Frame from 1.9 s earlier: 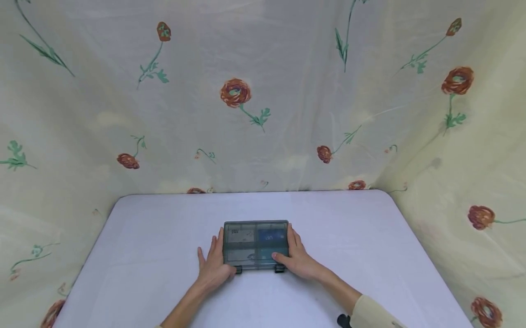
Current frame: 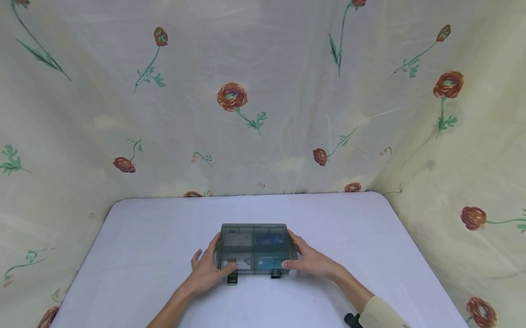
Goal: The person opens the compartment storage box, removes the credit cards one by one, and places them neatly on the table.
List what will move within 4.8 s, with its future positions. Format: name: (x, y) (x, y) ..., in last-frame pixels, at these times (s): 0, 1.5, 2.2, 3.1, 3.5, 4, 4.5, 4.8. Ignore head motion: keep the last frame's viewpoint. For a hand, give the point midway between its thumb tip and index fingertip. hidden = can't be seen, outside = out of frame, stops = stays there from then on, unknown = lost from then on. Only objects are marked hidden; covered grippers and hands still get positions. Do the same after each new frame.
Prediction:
translucent gray compartment storage box: (256, 249) (255, 238) stops
left hand: (235, 241) (232, 229) stops
right hand: (289, 239) (289, 229) stops

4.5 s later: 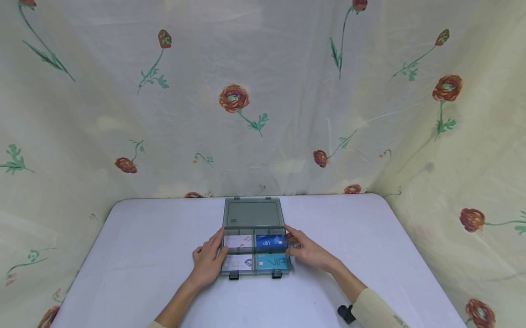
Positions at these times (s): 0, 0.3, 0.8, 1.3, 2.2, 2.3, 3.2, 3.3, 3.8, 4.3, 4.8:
right hand: (289, 233) (289, 232) (290, 216) (275, 217) (263, 221) (263, 221) (260, 224) stops

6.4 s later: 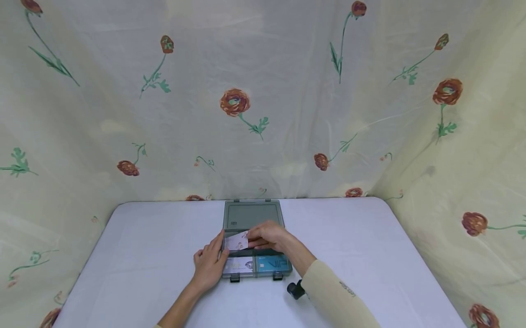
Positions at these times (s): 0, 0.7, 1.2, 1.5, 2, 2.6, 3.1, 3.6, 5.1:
pale pink floral card: (237, 241) (238, 240) (242, 238) (247, 237) (257, 240) (265, 261) (278, 281) (280, 293) (279, 296)
right hand: (252, 230) (254, 230) (259, 228) (264, 228) (274, 233) (282, 250) (295, 269) (296, 279) (297, 278)

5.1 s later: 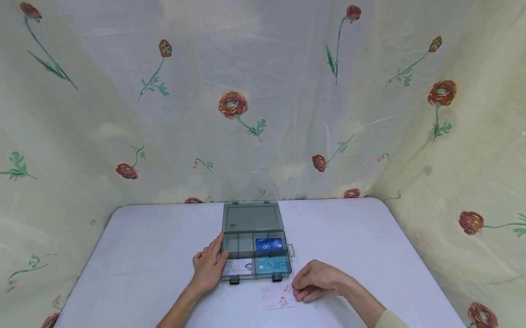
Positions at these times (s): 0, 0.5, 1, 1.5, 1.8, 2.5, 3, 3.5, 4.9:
right hand: (296, 279) (296, 278) (298, 270) (297, 258) (292, 251) (276, 246) (264, 249) (259, 253) (257, 252)

